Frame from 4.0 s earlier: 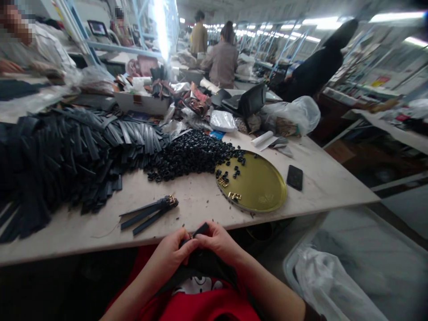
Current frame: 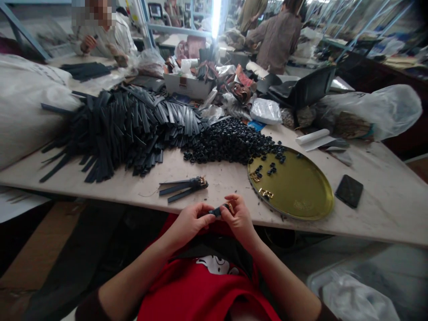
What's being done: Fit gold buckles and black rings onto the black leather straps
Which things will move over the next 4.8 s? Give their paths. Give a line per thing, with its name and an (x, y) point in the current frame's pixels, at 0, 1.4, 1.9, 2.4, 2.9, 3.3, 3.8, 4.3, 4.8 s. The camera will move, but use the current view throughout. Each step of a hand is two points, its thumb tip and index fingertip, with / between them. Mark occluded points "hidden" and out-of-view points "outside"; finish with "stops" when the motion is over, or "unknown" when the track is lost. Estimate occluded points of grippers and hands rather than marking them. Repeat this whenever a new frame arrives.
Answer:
black leather strap with gold buckle: (218, 212) (215, 225) (212, 220) (187, 179) (184, 204) (189, 198) stops
black leather strap: hidden hidden hidden hidden hidden hidden (222, 208) (218, 210) (226, 198)
small black ring: hidden hidden hidden hidden hidden hidden hidden (259, 165) (235, 190)
left hand: (216, 217)/(216, 215) (216, 232)/(212, 242) (213, 222)/(211, 232) (185, 171)/(184, 173) (161, 161)/(156, 162) unknown
right hand: (221, 207)/(225, 204) (221, 224)/(217, 227) (216, 216)/(210, 215) (191, 171)/(188, 171) (192, 177)/(191, 172) (209, 184)/(209, 172) (268, 171)/(265, 170) (260, 169)/(258, 165) (239, 190)/(238, 191)

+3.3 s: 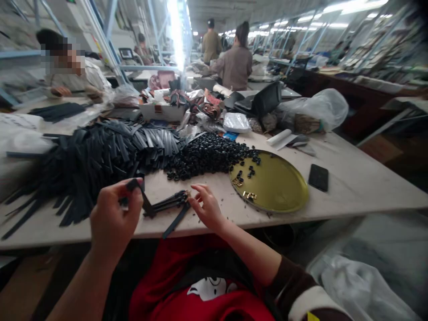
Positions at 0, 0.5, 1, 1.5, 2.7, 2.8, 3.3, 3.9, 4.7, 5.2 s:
black leather strap: hidden (209, 220) (205, 224) (211, 210) (213, 200) (214, 200) (208, 204) (198, 209) (209, 211) (211, 222)
small black ring: hidden hidden (238, 172) (218, 200) hidden hidden hidden hidden hidden hidden
gold buckle: hidden hidden hidden hidden (238, 181) (237, 180) (214, 207) (211, 207) (209, 215) (206, 221)
right hand: (193, 199)/(191, 189) (247, 176)/(246, 175) (239, 176)/(238, 173) (221, 200)/(221, 201) (238, 184)/(242, 184) (238, 183)/(240, 184) (215, 210)/(213, 203) (212, 206)/(212, 205) (211, 208)/(213, 213) (213, 224)/(213, 225)

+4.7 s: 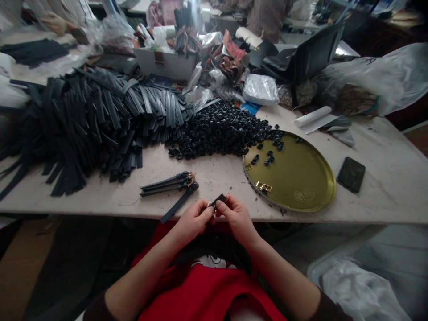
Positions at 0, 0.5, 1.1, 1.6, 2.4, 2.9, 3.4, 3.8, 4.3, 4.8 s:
black leather strap: (215, 204) (215, 219) (220, 229) (216, 193) (222, 207) (214, 225) (210, 208) (208, 216) (212, 241) (213, 250)
gold buckle: (214, 210) (209, 216) (212, 225) hidden hidden hidden (208, 209) (209, 211) (218, 227) (229, 246)
small black ring: hidden hidden hidden (255, 158) (234, 195) (221, 214) hidden hidden hidden hidden
left hand: (215, 208)/(212, 214) (213, 218)/(212, 226) (220, 230)/(215, 224) (217, 196)/(212, 204) (223, 205)/(223, 209) (217, 220)/(219, 226) (209, 212)/(210, 201) (212, 215)/(207, 206) (214, 243)/(213, 239) (214, 252)/(216, 241)
right hand: (217, 202)/(219, 207) (218, 221)/(218, 220) (219, 230)/(217, 231) (257, 157)/(255, 157) (232, 199)/(238, 199) (224, 214)/(220, 208) (216, 208)/(216, 207) (217, 211)/(212, 210) (220, 229)/(224, 232) (219, 246)/(217, 244)

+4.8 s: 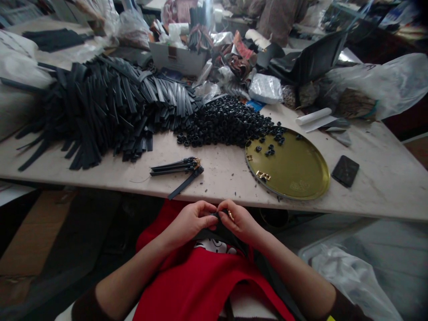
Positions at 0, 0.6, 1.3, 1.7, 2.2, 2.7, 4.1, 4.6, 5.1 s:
black leather strap: (215, 215) (214, 222) (192, 184) (178, 177) (174, 185) (178, 182) stops
black leather strap: hidden hidden hidden hidden (149, 146) (210, 218) (229, 173) (217, 185) (217, 189)
gold buckle: (229, 214) (228, 218) hidden hidden hidden (204, 176) stops
small black ring: hidden hidden hidden hidden hidden hidden (244, 160) (230, 180) (224, 184)
left hand: (216, 220)/(217, 213) (212, 222)/(210, 230) (192, 187)/(191, 189) (153, 147)/(152, 149) (143, 157)/(145, 157) (201, 207)/(204, 207) (231, 175)/(228, 183) (218, 188)/(216, 195) (216, 193)/(212, 202)
right hand: (220, 216)/(218, 215) (218, 217)/(212, 210) (198, 182)/(195, 180) (186, 178)/(189, 160) (191, 174)/(194, 159) (209, 196)/(208, 205) (247, 160)/(245, 160) (233, 177)/(231, 179) (227, 184)/(224, 182)

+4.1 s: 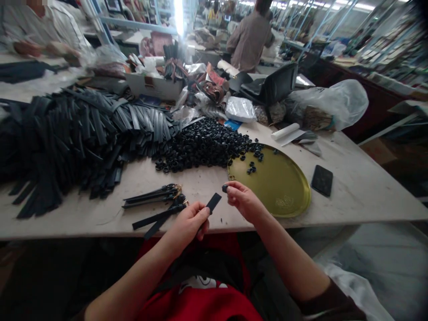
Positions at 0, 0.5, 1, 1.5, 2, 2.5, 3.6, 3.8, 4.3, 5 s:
black leather strap: (210, 207) (198, 222) (199, 227) (204, 213) (199, 212) (190, 221) (192, 213) (196, 222) (201, 237) (199, 233)
small black ring: (225, 188) (211, 213) (206, 219) hidden hidden hidden hidden hidden hidden hidden
gold buckle: (231, 177) (231, 177) (231, 177) (231, 177) (220, 193) (199, 220) (199, 215) (205, 214) (196, 237) (193, 234)
left hand: (212, 210)/(209, 218) (199, 226)/(198, 234) (198, 232)/(194, 244) (202, 215)/(200, 210) (201, 217)/(201, 219) (198, 225)/(200, 226) (193, 216)/(196, 223) (195, 226)/(199, 232) (200, 243)/(197, 249) (198, 236)/(195, 244)
right hand: (227, 188)/(227, 187) (214, 211)/(213, 212) (209, 219)/(207, 216) (205, 221)/(207, 199) (235, 178)/(232, 180) (203, 218)/(206, 220) (201, 217)/(201, 208) (206, 215)/(208, 211) (200, 238)/(202, 239) (201, 229)/(203, 236)

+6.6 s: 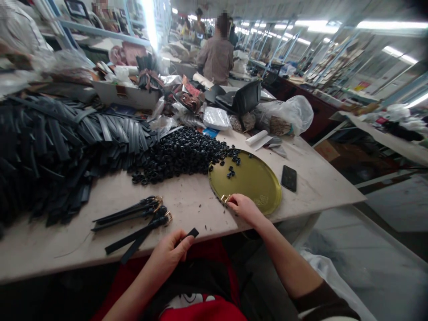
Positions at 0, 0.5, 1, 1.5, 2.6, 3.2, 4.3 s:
black leather strap: (190, 236) (190, 257) (171, 239) (177, 237) (179, 246) (169, 251) (180, 273)
left hand: (194, 238)/(187, 251) (190, 258)/(186, 274) (172, 242)/(175, 251) (180, 239)/(178, 252) (174, 253)/(174, 245) (177, 246)/(174, 243) (180, 277)/(180, 270)
right hand: (229, 204)/(229, 205) (227, 205)/(228, 207) (184, 230)/(187, 234) (184, 231)/(183, 231) (179, 247)/(179, 246) (181, 246)/(179, 247) (184, 271)/(184, 269)

